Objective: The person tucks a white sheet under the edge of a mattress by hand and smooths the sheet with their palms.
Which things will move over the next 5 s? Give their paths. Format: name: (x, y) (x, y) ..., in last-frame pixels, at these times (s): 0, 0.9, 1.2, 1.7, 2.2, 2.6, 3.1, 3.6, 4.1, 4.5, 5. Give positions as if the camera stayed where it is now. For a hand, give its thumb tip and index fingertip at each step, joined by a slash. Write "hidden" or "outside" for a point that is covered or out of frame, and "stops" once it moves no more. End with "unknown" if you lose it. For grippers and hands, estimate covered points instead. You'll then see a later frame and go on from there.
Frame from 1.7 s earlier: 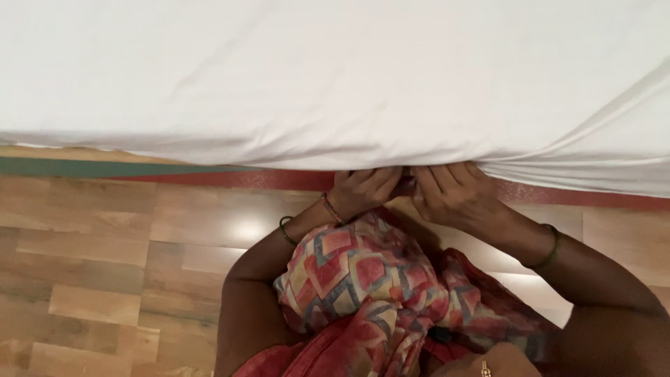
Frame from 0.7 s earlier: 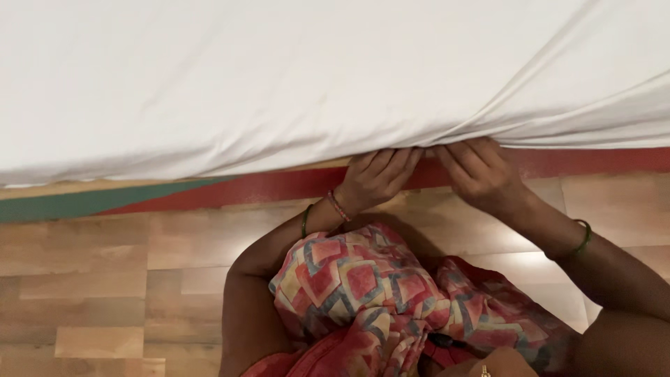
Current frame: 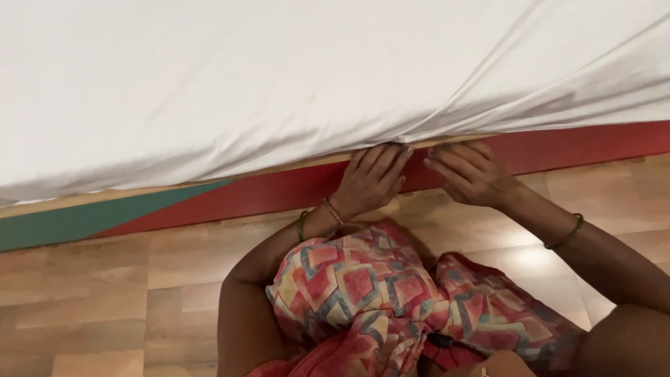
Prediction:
white bed sheet: (319, 82) (324, 83) (327, 76) (333, 63) (337, 72) (333, 61) (334, 61) (330, 73) (331, 59) (328, 53) (308, 71)
left hand: (402, 171)/(407, 147) (421, 149)/(420, 135) (437, 170)/(443, 137) (480, 148)/(493, 112) (484, 131)/(487, 110) (510, 132)/(506, 120) (522, 125)/(532, 101) (537, 105)/(531, 95) (549, 127)/(562, 103) (533, 78)/(532, 65) (523, 117)/(526, 110)
right hand: (443, 169)/(430, 156) (437, 133)/(434, 117) (466, 135)/(458, 128) (518, 124)/(517, 115) (499, 123)/(505, 114) (548, 111)/(551, 105) (556, 112)/(563, 97) (552, 97)/(554, 89) (566, 103)/(570, 96) (566, 61)/(562, 58) (565, 91)/(567, 94)

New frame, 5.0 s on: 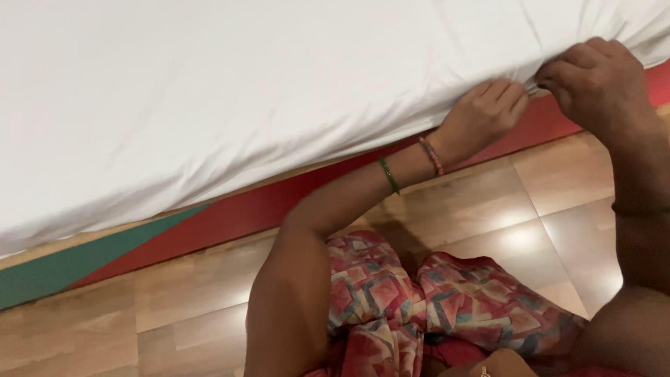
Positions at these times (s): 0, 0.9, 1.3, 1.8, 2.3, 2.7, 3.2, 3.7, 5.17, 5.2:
white bed sheet: (277, 86) (307, 85) (302, 91) (302, 82) (293, 90) (290, 90) (298, 73) (307, 76) (302, 64) (302, 62)
left hand: (507, 110)/(509, 102) (437, 143)/(440, 122) (445, 137)/(446, 119) (426, 150)/(431, 122) (415, 146)/(414, 131) (422, 153)/(423, 128) (443, 136)/(447, 105) (445, 126)/(445, 108) (531, 122)/(530, 79) (535, 113)/(532, 70)
right hand: (546, 76)/(549, 80) (465, 115)/(465, 107) (468, 120)/(462, 113) (460, 135)/(449, 125) (430, 139)/(434, 128) (443, 141)/(434, 124) (469, 115)/(463, 98) (457, 119)/(458, 97) (549, 67)/(552, 71) (556, 60)/(557, 61)

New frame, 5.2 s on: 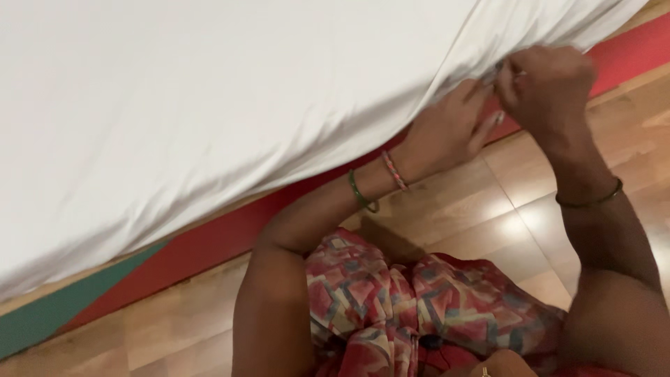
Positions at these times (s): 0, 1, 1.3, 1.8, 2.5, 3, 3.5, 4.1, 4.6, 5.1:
white bed sheet: (256, 94) (231, 100) (202, 106) (213, 75) (222, 115) (306, 95) (290, 117) (285, 142) (256, 184) (219, 130)
left hand: (495, 123)/(487, 80) (425, 64)/(393, 19) (398, 96)/(367, 44) (376, 120)/(344, 50) (392, 173)/(374, 97) (408, 165)/(391, 96) (416, 120)/(397, 65) (434, 123)/(413, 64) (455, 202)/(401, 148) (432, 202)/(398, 149)
right hand: (509, 68)/(511, 69) (411, 43)/(414, 13) (387, 72)/(392, 31) (356, 99)/(357, 54) (388, 149)/(390, 92) (399, 153)/(406, 90) (403, 112)/(408, 60) (412, 115)/(429, 57) (411, 194)/(412, 128) (396, 187)/(398, 122)

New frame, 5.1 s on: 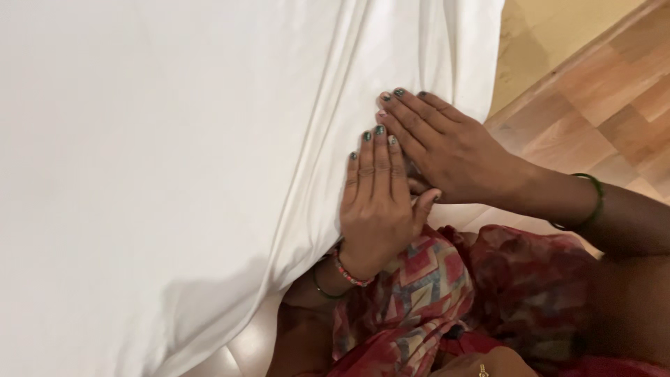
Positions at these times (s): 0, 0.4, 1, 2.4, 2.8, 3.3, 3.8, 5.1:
white bed sheet: (199, 157) (213, 153) (223, 272) (294, 237) (299, 193) (303, 209) (295, 217) (294, 224)
left hand: (438, 186)/(391, 139) (412, 191)/(372, 154) (410, 199)/(399, 184) (483, 207)/(494, 192) (503, 203)/(508, 195) (443, 254)/(426, 245) (337, 247)/(325, 246) (359, 272)/(338, 265)
right hand: (395, 178)/(384, 111) (418, 184)/(391, 132) (478, 142)/(475, 100) (627, 118)/(566, 78) (591, 104)/(564, 53) (476, 246)/(471, 233) (379, 229)/(368, 232) (377, 292)/(353, 267)

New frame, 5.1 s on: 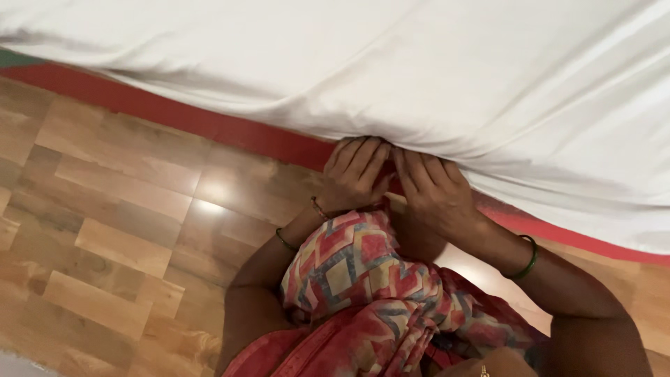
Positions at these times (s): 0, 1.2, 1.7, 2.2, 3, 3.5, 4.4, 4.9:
white bed sheet: (393, 75) (392, 70) (414, 67) (418, 66) (397, 54) (393, 49) (417, 26) (409, 14)
left hand: (389, 166)/(384, 142) (413, 173)/(408, 149) (410, 177)/(410, 153) (458, 182)/(469, 161) (457, 190)/(470, 175) (470, 176)/(475, 146) outside outside
right hand: (395, 186)/(401, 148) (422, 177)/(428, 151) (438, 186)/(431, 161) (510, 191)/(508, 168) (502, 194)/(495, 175) (493, 175)/(495, 153) outside unknown

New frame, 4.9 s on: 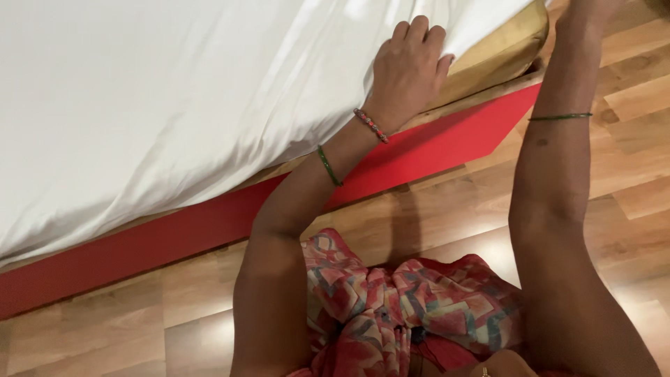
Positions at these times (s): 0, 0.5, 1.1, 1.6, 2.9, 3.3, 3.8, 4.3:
white bed sheet: (209, 94) (211, 102) (225, 109) (233, 119) (236, 100) (247, 78) (255, 80) (232, 103)
left hand: (449, 59)/(439, 42) (469, 75)/(459, 52) (495, 79)/(498, 61) (495, 130)/(497, 120) (410, 122)/(412, 101) (418, 124)/(416, 111) (425, 123)/(424, 120) (396, 151)/(405, 136)

